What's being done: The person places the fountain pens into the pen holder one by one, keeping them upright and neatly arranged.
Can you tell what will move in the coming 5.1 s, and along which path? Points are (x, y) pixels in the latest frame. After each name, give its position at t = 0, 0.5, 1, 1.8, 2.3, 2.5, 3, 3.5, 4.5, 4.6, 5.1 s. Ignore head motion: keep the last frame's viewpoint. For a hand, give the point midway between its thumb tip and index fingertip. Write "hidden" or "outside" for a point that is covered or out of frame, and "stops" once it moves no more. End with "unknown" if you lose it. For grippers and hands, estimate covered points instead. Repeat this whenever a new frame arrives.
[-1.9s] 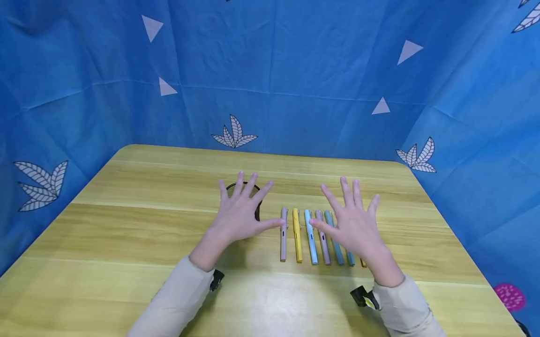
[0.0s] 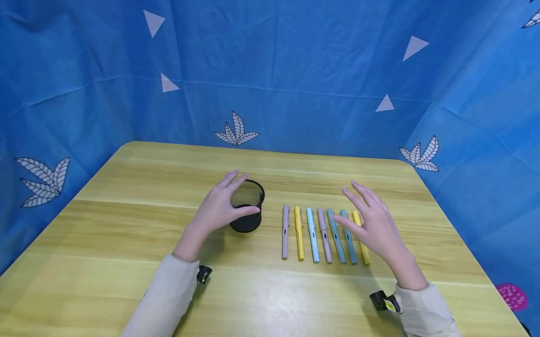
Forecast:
left hand: (255, 191) (245, 192) (241, 194) stops
right hand: (338, 202) (346, 204) (350, 205) (360, 210) (362, 218) (363, 222) (362, 232) (361, 233) (358, 235) stops

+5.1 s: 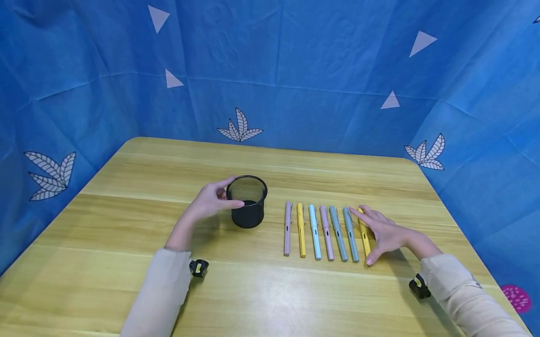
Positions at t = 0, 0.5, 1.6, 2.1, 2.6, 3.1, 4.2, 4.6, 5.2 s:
yellow fountain pen: (364, 235) (364, 233) (370, 226) (371, 223) (371, 215) (366, 210) (352, 204) (347, 197) (337, 190)
right hand: (357, 232) (360, 222) (368, 220) (367, 220) (369, 209) (366, 205) (357, 186) (354, 180) (348, 172)

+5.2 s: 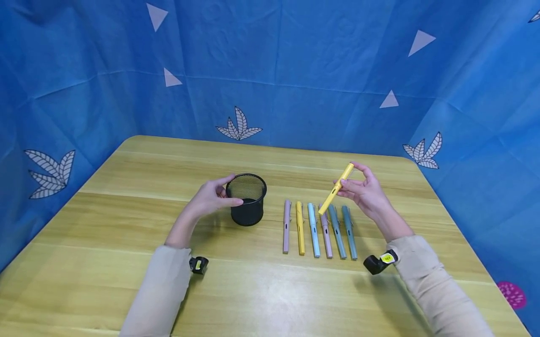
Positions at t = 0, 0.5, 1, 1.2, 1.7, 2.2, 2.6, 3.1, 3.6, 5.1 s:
yellow fountain pen: (336, 189) (329, 182) (320, 178) (314, 177) (302, 174) (295, 171) (285, 173) (274, 175) (262, 179) (253, 193)
right hand: (347, 171) (343, 166) (335, 163) (331, 163) (321, 161) (316, 159) (306, 159) (292, 160) (275, 164) (260, 171)

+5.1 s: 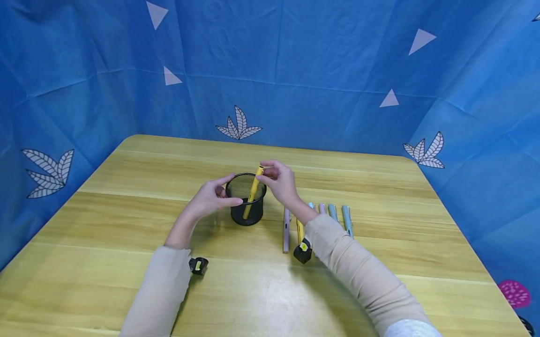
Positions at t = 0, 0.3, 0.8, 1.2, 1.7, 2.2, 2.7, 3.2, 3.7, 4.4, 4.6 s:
right hand: (260, 171) (259, 173) (262, 171) (273, 170) (287, 171) (301, 175) (317, 178) (336, 184) (345, 195) (348, 208) (347, 209)

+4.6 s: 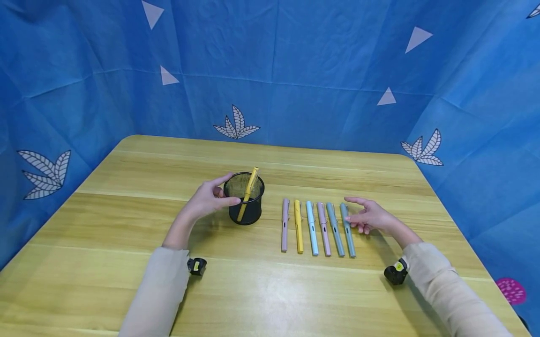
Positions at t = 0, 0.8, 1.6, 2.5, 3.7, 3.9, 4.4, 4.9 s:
gray-blue fountain pen: (348, 230) (349, 230) (351, 231) (353, 221) (346, 201) (343, 197) (332, 185) (318, 177)
right hand: (345, 207) (343, 211) (348, 212) (351, 210) (352, 181) (351, 178) (343, 166) (333, 159)

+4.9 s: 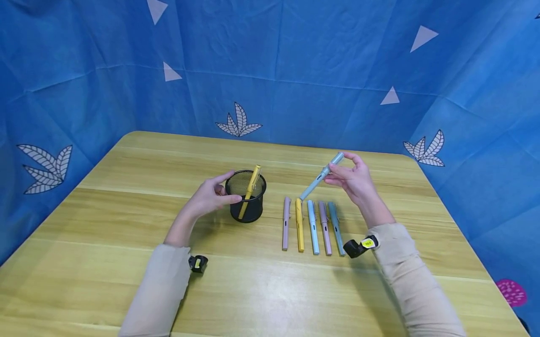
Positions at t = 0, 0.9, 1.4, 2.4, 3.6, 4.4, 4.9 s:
gray-blue fountain pen: (321, 176) (291, 165) (275, 170) (260, 184) (254, 192) stops
right hand: (336, 158) (308, 150) (289, 153) (270, 166) (265, 171) (286, 172) (302, 178)

